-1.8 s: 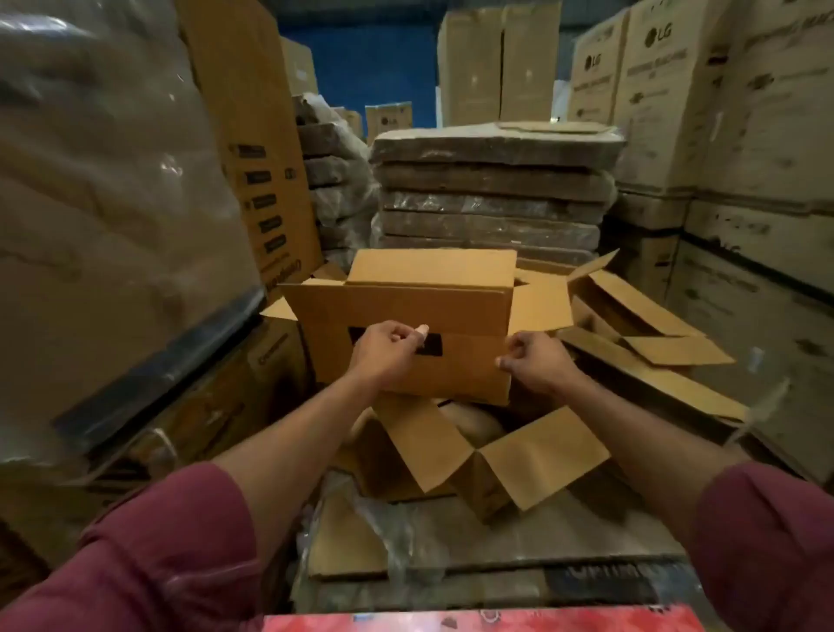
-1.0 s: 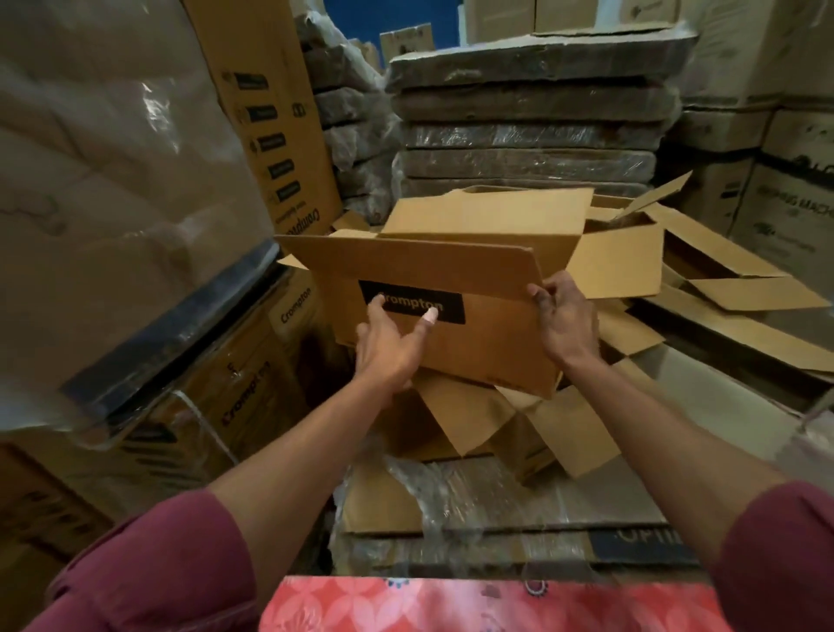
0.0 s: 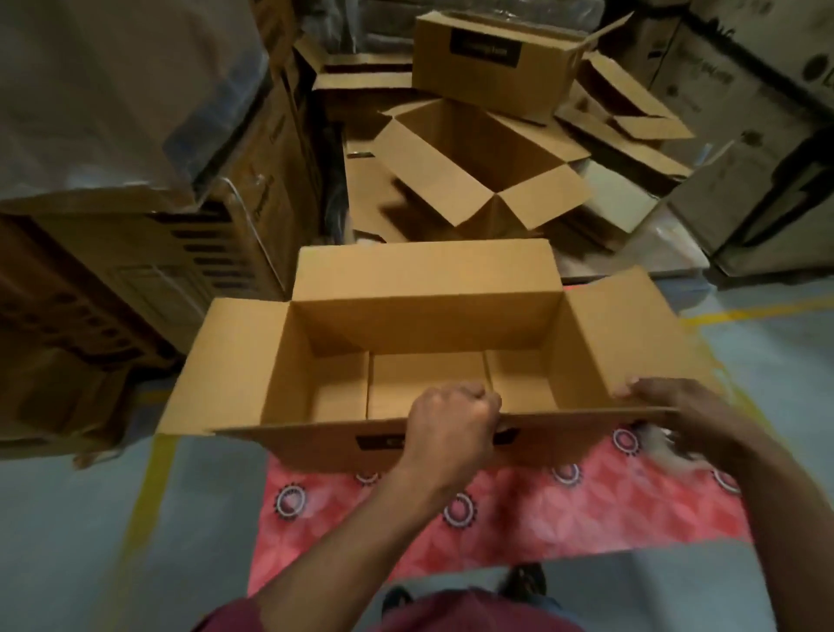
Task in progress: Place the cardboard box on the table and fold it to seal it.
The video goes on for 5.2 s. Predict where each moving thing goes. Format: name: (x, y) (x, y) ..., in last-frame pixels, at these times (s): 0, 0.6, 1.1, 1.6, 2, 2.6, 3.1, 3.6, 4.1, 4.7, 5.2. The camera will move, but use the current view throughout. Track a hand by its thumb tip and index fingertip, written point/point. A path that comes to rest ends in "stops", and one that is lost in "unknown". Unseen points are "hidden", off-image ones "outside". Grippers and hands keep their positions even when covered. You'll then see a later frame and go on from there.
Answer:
brown Crompton cardboard box: (427, 365) (458, 400) (442, 409) (454, 415) (455, 400) (448, 397) (480, 359) (456, 350) (435, 348) (466, 367) (487, 381)
left hand: (486, 435)/(484, 427) (484, 429)/(481, 426) (273, 443)/(188, 479) (458, 449)/(420, 414) (467, 445)/(432, 422) (477, 448)/(435, 436) (459, 328)/(432, 312) (376, 372)/(332, 356) (364, 380)/(288, 346) (378, 386)/(329, 378) (601, 375)/(564, 355)
right hand: (630, 398)/(622, 412) (478, 431)/(481, 426) (402, 459)/(405, 453) (541, 418)/(577, 384) (614, 421)/(704, 408) (630, 539)/(575, 431) (548, 362)/(546, 333) (498, 309)/(496, 300) (390, 249)/(401, 228) (539, 375)/(527, 344) (660, 353)/(638, 335)

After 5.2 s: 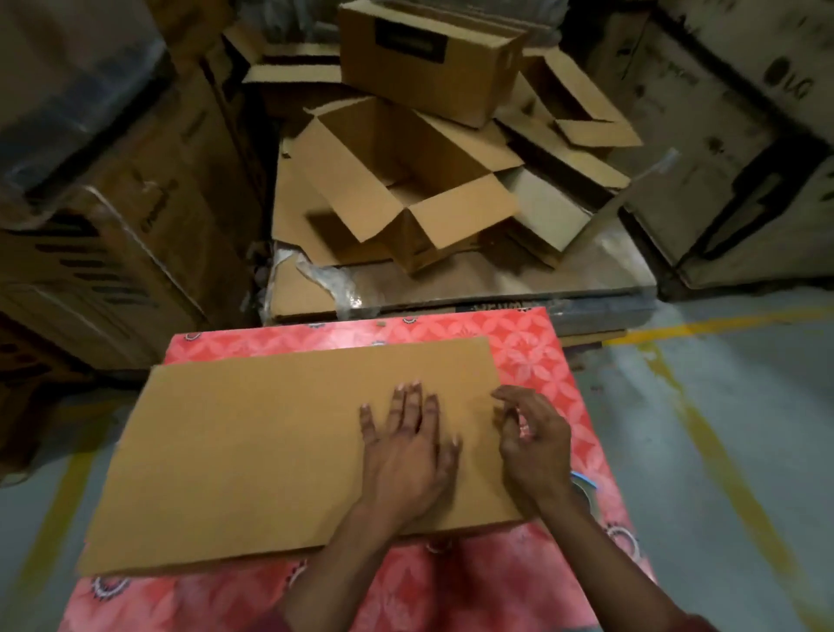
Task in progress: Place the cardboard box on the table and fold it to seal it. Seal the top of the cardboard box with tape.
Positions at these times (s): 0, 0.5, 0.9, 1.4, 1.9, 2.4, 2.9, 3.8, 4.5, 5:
brown Crompton cardboard box: (313, 450) (336, 449) (327, 447) (293, 457) (272, 447) (264, 454) stops
blue tape dispenser with clear tape roll: (584, 495) (558, 498) (567, 478) (393, 359) (181, 402) (155, 417) (133, 432) (172, 442) (135, 446) (173, 448)
left hand: (453, 442)/(428, 409) (484, 451)/(433, 392) (455, 466)/(422, 395) (221, 472)/(204, 405) (111, 420)/(159, 419) (117, 402)/(147, 411) (106, 420)/(124, 437) (137, 448)/(146, 467) (154, 505)/(150, 430) (155, 526)/(150, 432)
right hand: (516, 419)/(495, 397) (565, 495)/(549, 470) (580, 475)/(575, 451) (398, 357)/(410, 308) (214, 412)/(169, 341) (171, 430)/(155, 367) (153, 467)/(122, 386) (181, 471)/(158, 401) (118, 474)/(132, 438) (174, 456)/(190, 444)

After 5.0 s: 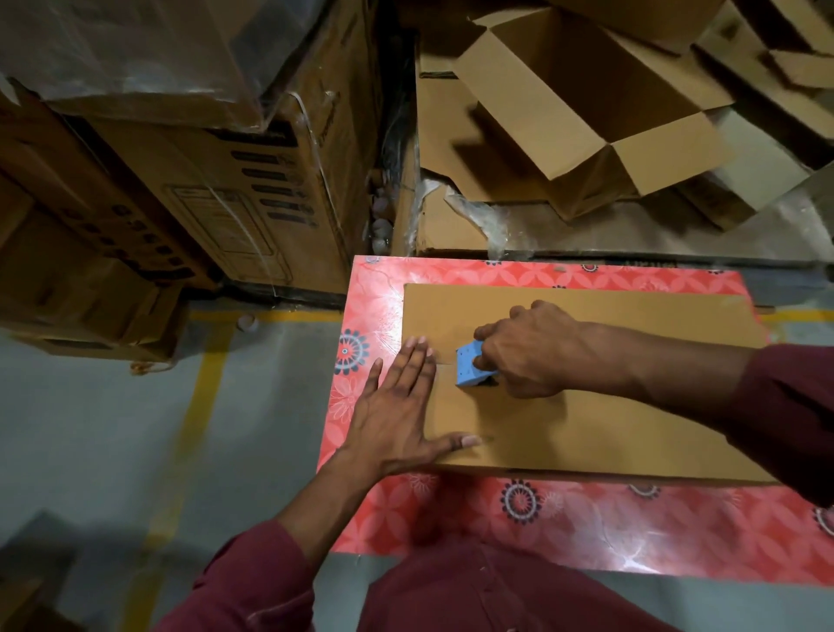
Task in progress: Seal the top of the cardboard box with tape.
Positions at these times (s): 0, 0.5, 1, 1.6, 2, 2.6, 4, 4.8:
brown Crompton cardboard box: (586, 384) (588, 384) (567, 394) (576, 395) (560, 393) (568, 397) (571, 386) (612, 385)
blue tape dispenser with clear tape roll: (477, 365) (501, 366) (459, 359) (542, 374) (548, 372) (668, 396) (756, 402) outside
left hand: (474, 432)/(429, 347) (512, 437)/(443, 348) (459, 410)/(419, 332) (469, 419)/(421, 334) (554, 439)/(505, 346) (552, 440)/(505, 351) (716, 483)/(654, 382) (730, 476)/(669, 381)
right hand: (492, 373)/(486, 364) (520, 380)/(499, 365) (469, 368)/(465, 355) (558, 384)/(537, 369) (556, 386)/(551, 367) (683, 397)/(653, 379) (762, 422)/(741, 399) outside/(816, 409)

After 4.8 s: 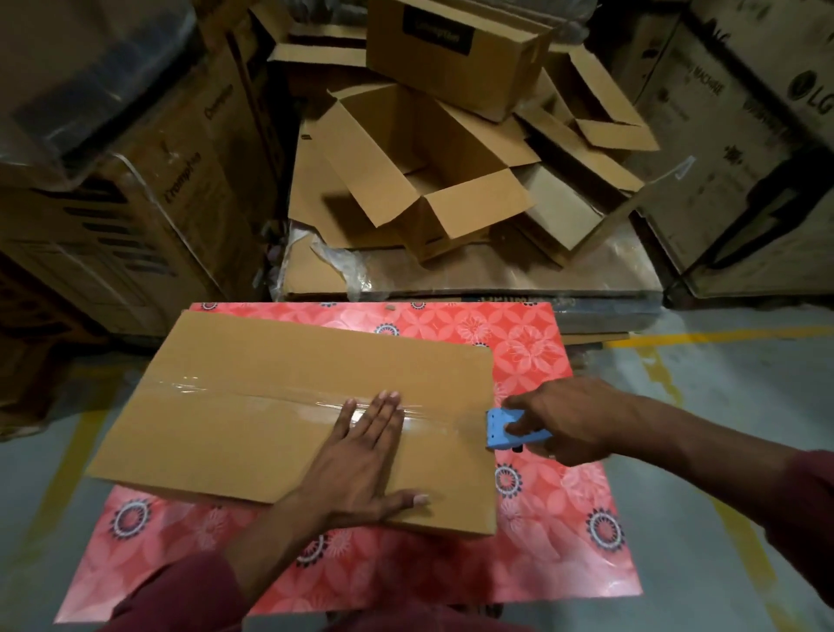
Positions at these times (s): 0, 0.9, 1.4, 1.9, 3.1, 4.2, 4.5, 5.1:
brown Crompton cardboard box: (313, 414) (327, 409) (327, 413) (334, 408) (336, 422) (318, 389) (323, 383) (381, 368)
blue tape dispenser with clear tape roll: (519, 430) (548, 446) (551, 470) (570, 460) (511, 456) (511, 456) (511, 456) (556, 461)
left hand: (424, 494)/(400, 407) (529, 511)/(499, 422) (522, 500)/(491, 434) (539, 464)/(533, 438) (238, 360)/(212, 346) (299, 418)/(210, 419) (322, 406)/(252, 408) (406, 371)/(379, 335)
right hand: (533, 446)/(500, 423) (547, 457)/(530, 439) (548, 475)/(534, 471) (557, 449)/(533, 436) (314, 437)/(326, 391) (345, 342)/(364, 307) (437, 363)/(460, 362) (540, 430)/(536, 420)

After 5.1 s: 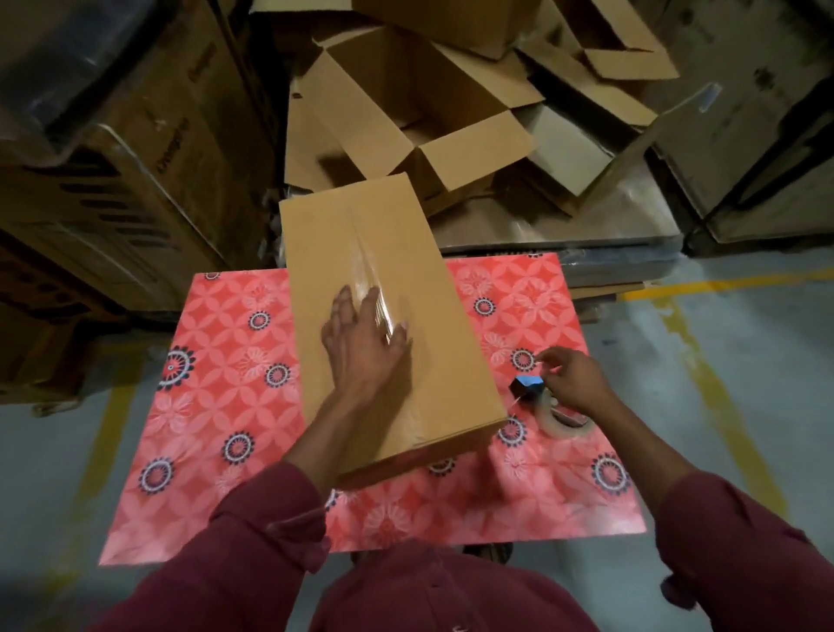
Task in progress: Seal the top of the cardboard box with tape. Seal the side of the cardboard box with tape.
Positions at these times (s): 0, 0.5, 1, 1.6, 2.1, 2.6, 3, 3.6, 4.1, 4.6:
blue tape dispenser with clear tape roll: (553, 404) (569, 400) (561, 345) (418, 351) (374, 434) (328, 519) (292, 557) (305, 550) (278, 559) (272, 547)
left hand: (401, 325)/(373, 291) (453, 357)/(444, 334) (466, 334)/(471, 354) (369, 334)/(409, 353) (355, 433)/(370, 415) (283, 488)/(296, 489) (289, 491)/(300, 487) (311, 476)/(315, 480) (294, 477)/(292, 484) (310, 475)/(315, 481)
right hand: (541, 378)/(538, 369) (562, 395)/(550, 388) (561, 341)/(534, 325) (459, 350)/(432, 309) (399, 432)/(363, 364) (403, 471)/(355, 411) (397, 478)/(358, 423) (410, 472)/(365, 419) (394, 476)/(350, 425) (383, 478)/(346, 421)

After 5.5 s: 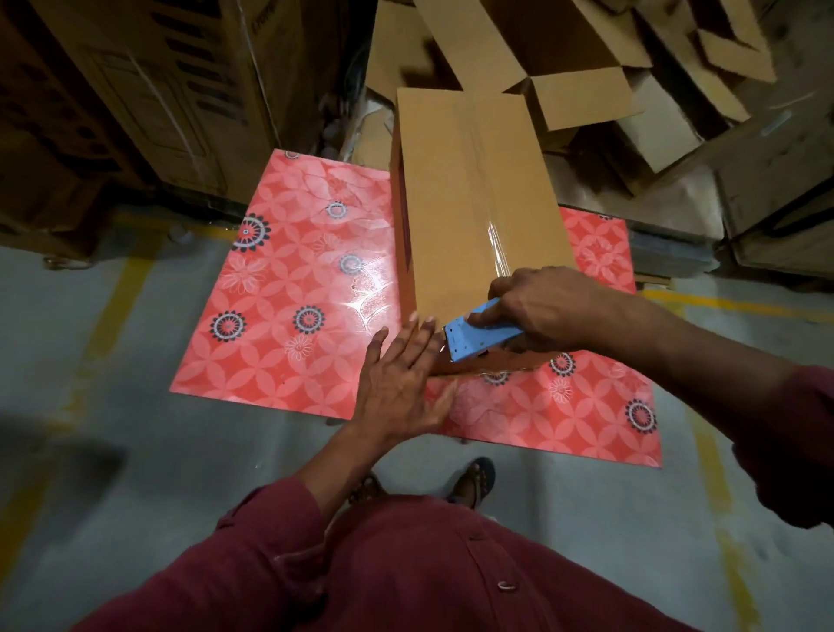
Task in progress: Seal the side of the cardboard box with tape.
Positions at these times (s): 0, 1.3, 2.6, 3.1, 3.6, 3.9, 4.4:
brown Crompton cardboard box: (480, 228) (487, 230) (489, 233) (490, 232) (493, 231) (501, 232) (513, 237)
blue tape dispenser with clear tape roll: (485, 334) (586, 332) (680, 326) (714, 324) (629, 342) (630, 367) (633, 386)
left hand: (450, 381)/(436, 332) (541, 376)/(518, 324) (525, 393)/(523, 327) (530, 391)/(521, 328) (542, 377)/(518, 329) (557, 357)/(531, 327) (618, 363)/(588, 327)
right hand: (498, 345)/(456, 311) (602, 341)/(567, 318) (695, 339)/(656, 310) (730, 338)/(687, 309) (640, 353)/(610, 330) (640, 367)/(606, 353) (637, 372)/(608, 362)

